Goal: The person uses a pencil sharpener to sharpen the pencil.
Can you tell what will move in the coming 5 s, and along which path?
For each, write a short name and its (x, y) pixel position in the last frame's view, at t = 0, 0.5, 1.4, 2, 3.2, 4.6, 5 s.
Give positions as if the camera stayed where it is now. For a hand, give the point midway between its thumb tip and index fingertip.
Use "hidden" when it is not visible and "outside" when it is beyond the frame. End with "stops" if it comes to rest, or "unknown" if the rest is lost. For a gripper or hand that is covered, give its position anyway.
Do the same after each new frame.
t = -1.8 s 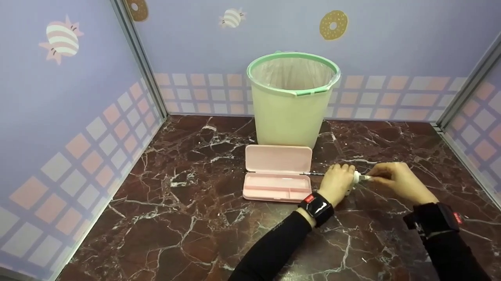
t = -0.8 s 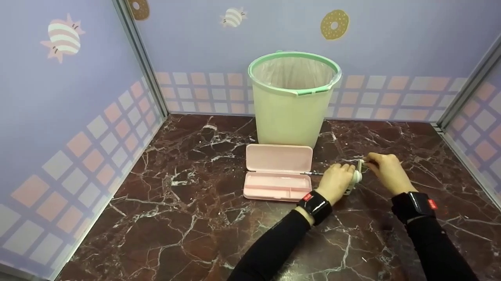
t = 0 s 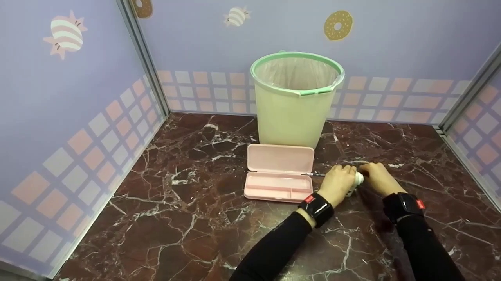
right hand: (356, 174) (357, 178) (359, 194) (365, 181) (359, 162) (361, 193) (366, 188)

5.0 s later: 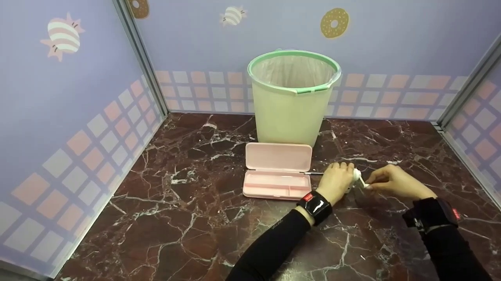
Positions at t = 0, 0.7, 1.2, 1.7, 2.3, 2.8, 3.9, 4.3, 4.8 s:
right hand: (363, 185) (362, 162) (359, 158) (352, 170) (354, 187) (358, 190) (364, 183) (365, 170) (359, 158)

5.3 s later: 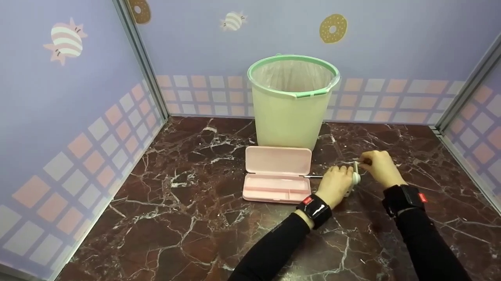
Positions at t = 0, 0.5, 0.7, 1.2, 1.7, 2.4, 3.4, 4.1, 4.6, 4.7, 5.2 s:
right hand: (355, 161) (351, 170) (352, 173) (352, 185) (356, 193) (361, 193) (362, 168) (353, 166) (353, 182) (353, 185) (357, 194)

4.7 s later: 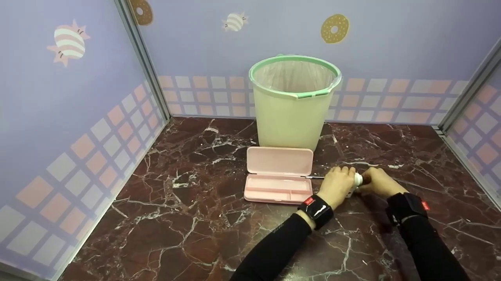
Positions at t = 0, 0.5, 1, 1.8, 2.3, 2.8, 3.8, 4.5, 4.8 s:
pale green hand-crank pencil sharpener: (355, 181) (356, 181) (356, 180) (355, 181) (355, 181) (355, 181) (353, 182) (341, 182) (341, 182)
left hand: (346, 172) (345, 172) (346, 171) (345, 171) (346, 170) (345, 171) (344, 173) (328, 173) (325, 174)
right hand: (355, 186) (359, 194) (364, 193) (364, 169) (358, 162) unknown

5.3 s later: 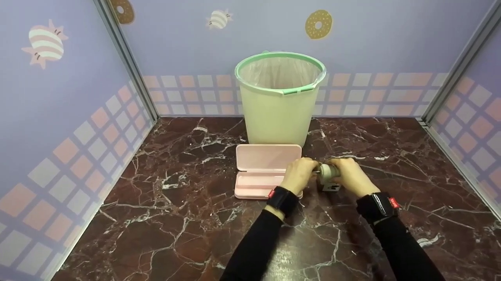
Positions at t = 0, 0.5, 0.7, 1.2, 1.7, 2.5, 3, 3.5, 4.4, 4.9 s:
dark pencil: (314, 173) (312, 172) (310, 172) (279, 165) (266, 162) (256, 174) (259, 180) (240, 181) stops
pink pencil case: (268, 172) (268, 172) (268, 172) (268, 172) (268, 172) (268, 172) (268, 172) (268, 172) (257, 172) (254, 172)
left hand: (312, 169) (305, 168) (303, 169) (279, 164) (270, 163) (259, 173) (255, 178) (247, 172) (223, 169) (221, 166)
right hand: (326, 170) (326, 170) (325, 170) (326, 169) (326, 169) (325, 169) (326, 169) (310, 168) (288, 185) (288, 178)

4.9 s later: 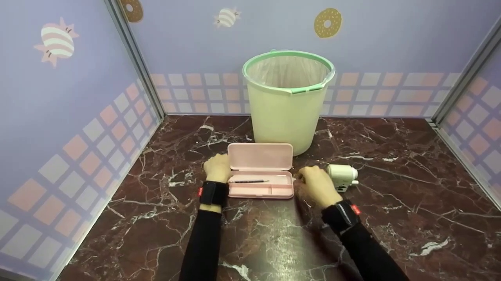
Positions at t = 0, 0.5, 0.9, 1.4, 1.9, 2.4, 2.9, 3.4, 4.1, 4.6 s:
pale green hand-crank pencil sharpener: (341, 176) (341, 176) (337, 177) (336, 177) (319, 173) (311, 171) (308, 170) (309, 171) (311, 180) (311, 175)
left hand: (228, 165) (273, 165) (293, 173) (298, 175) (301, 174) (301, 172) (300, 173) (298, 173) (299, 175) (305, 174)
right hand: (295, 178) (321, 162) (331, 167) (334, 169) (320, 163) (313, 163) (313, 159) (312, 161) (307, 180) (309, 171)

